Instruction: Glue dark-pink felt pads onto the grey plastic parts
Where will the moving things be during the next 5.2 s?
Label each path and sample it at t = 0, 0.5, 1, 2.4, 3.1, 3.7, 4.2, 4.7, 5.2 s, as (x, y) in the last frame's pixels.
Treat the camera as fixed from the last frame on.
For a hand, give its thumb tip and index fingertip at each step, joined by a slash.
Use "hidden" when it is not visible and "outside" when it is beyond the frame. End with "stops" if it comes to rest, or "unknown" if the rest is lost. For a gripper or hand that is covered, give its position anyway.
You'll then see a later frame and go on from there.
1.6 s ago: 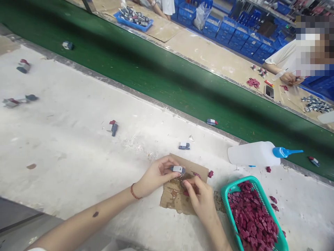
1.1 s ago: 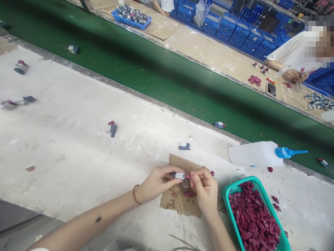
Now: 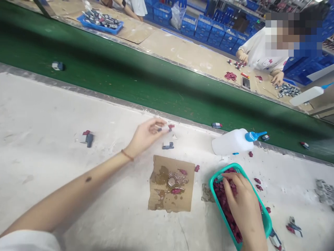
grey plastic part: (163, 129) (251, 125) stops
grey plastic part: (168, 146) (168, 146) (164, 145) (156, 170) (155, 175) (152, 181) (152, 166) (160, 118) (172, 109)
dark-pink felt pad: (171, 127) (247, 125) stops
dark-pink felt pad: hidden hidden (220, 182) (170, 173) (159, 175) (156, 179) (156, 166) (165, 116) (179, 109)
left hand: (169, 130)/(166, 125) (172, 125)/(174, 121) (166, 147)/(166, 149) (164, 172)/(168, 168) (163, 168)/(169, 180) (165, 171)/(158, 187) (162, 166)/(161, 176) (165, 123)/(166, 116) (156, 106)/(157, 96)
right hand: (221, 179)/(217, 177) (217, 182)/(214, 185) (222, 184)/(217, 181) (179, 176)/(179, 175) (171, 179)/(168, 182) (169, 181)/(166, 187) (209, 180)/(202, 178) (217, 184)/(213, 186) (218, 184)/(214, 185)

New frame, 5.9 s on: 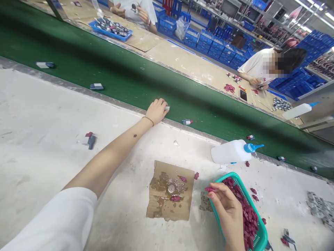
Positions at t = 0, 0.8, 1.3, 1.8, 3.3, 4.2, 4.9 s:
grey plastic part: (167, 108) (159, 165) (160, 179) (160, 180) (174, 113) (224, 134) (224, 134)
grey plastic part: (97, 86) (97, 86) (97, 86) (97, 86) (97, 86) (166, 164) (162, 172)
dark-pink felt pad: (210, 189) (168, 187) (171, 178) (166, 178) hidden (221, 130) (221, 130)
dark-pink felt pad: hidden hidden hidden hidden hidden (167, 185) (168, 179)
left hand: (167, 111)/(169, 108) (167, 170)/(166, 170) (166, 182)/(167, 187) (167, 184)/(170, 187) (173, 116)/(174, 112) (171, 166)/(170, 169) (167, 178)/(168, 174)
right hand: (210, 191)/(208, 187) (173, 189)/(170, 196) (179, 182)/(177, 181) (172, 182)/(169, 183) (223, 186)/(220, 187) (174, 183)/(172, 191) (177, 179)/(176, 188)

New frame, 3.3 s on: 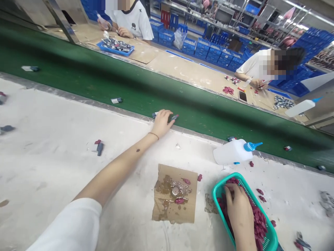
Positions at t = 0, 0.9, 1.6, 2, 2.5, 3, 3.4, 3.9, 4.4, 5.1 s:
grey plastic part: (174, 117) (220, 134) stops
grey plastic part: (156, 114) (169, 166) (165, 174) (168, 185) (169, 188) (170, 184) (155, 118) (163, 118) (172, 118) (172, 118)
grey plastic part: (117, 100) (117, 100) (117, 100) (117, 100) (117, 100) (117, 100) (117, 100) (178, 118) (169, 154) (161, 174)
dark-pink felt pad: hidden (169, 183) (169, 177) (170, 174) (165, 177) (178, 176) (161, 116) (166, 113) (170, 117) (170, 117)
dark-pink felt pad: hidden hidden hidden hidden hidden hidden hidden (225, 191) (185, 185) (176, 189)
left hand: (174, 120)/(174, 117) (174, 168)/(173, 171) (170, 180)/(171, 176) (171, 190)/(174, 182) (172, 191)/(177, 188) (171, 188)/(176, 180) (156, 121)/(158, 115) (178, 121)/(182, 118) (172, 155)/(173, 150) (165, 170)/(170, 169)
right hand: (227, 187)/(224, 189) (178, 185)/(176, 193) (180, 180)/(180, 190) (185, 181)/(185, 187) (177, 188)/(177, 194) (197, 188)/(192, 192) (224, 194)/(221, 198) (227, 188)/(219, 185) (184, 186)/(184, 188) (177, 189)/(175, 194)

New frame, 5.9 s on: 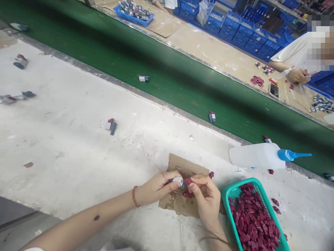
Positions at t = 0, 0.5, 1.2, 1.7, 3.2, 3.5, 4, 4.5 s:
grey plastic part: (178, 182) (177, 184) (184, 147) (271, 140) stops
grey plastic part: (144, 79) (144, 79) (144, 79) hidden (181, 172) (180, 174) (183, 179) (192, 181)
dark-pink felt pad: (187, 182) (186, 185) (191, 146) (216, 116) stops
dark-pink felt pad: hidden hidden hidden (246, 207) (193, 184) (192, 181) (188, 180) (199, 183)
left hand: (182, 182)/(178, 189) (182, 183)/(177, 191) (180, 147)/(184, 139) (183, 102)/(183, 90) (184, 178)/(187, 166) (183, 170)/(176, 184) (183, 174)/(172, 185) (185, 177)/(180, 185)
right hand: (191, 182)/(189, 183) (185, 185)/(181, 188) (239, 204)/(237, 207) (239, 201)/(236, 199) (196, 183)/(194, 183) (195, 180)/(193, 180) (189, 179)/(187, 178) (193, 181)/(188, 176)

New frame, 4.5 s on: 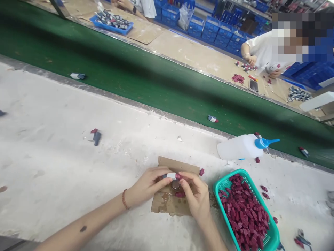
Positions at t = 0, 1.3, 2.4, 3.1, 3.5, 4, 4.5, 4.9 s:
grey plastic part: (170, 176) (203, 119) stops
grey plastic part: (78, 76) hidden (155, 151) (153, 166) (156, 165) (160, 168) (155, 178) (156, 178)
dark-pink felt pad: (178, 177) (209, 119) stops
dark-pink felt pad: hidden (207, 187) (175, 182) (180, 175) (179, 174) (175, 175) (169, 180) (166, 179)
left hand: (173, 176)/(170, 185) (119, 90)/(109, 78) (165, 154)/(163, 154) (166, 172)/(162, 167) (168, 171)/(166, 166) (170, 178)/(173, 168) (165, 167)/(162, 184) (166, 169)/(165, 184)
right hand: (181, 179)/(177, 174) (211, 189)/(209, 187) (181, 184)/(176, 185) (184, 178)/(185, 178) (182, 179)/(182, 180) (181, 179)/(179, 179) (178, 184)/(173, 186) (175, 185)/(167, 184)

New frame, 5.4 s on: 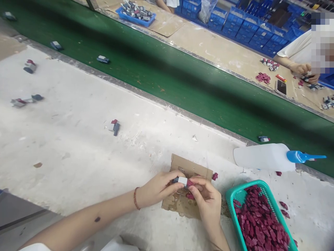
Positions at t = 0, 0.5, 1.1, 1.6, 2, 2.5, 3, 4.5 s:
grey plastic part: (181, 181) (184, 187) (182, 129) (194, 110) stops
grey plastic part: (103, 59) (103, 59) (103, 59) (103, 59) (126, 67) (149, 74) (181, 154) (180, 180)
dark-pink felt pad: (189, 183) (192, 188) (188, 129) (198, 114) stops
dark-pink felt pad: hidden hidden hidden (248, 198) (210, 196) (189, 186) (188, 186) (188, 181)
left hand: (185, 183)/(185, 186) (184, 189)/(188, 190) (183, 131)/(187, 124) (160, 92)/(158, 83) (147, 82)/(142, 72) (144, 78)/(150, 77) (184, 157)/(185, 147) (185, 184)/(184, 178)
right hand: (189, 184)/(188, 182) (197, 190)/(192, 192) (239, 203)/(232, 201) (247, 200)/(243, 195) (215, 190)/(208, 195) (191, 188)/(188, 196) (190, 186)/(188, 197) (191, 182)/(185, 188)

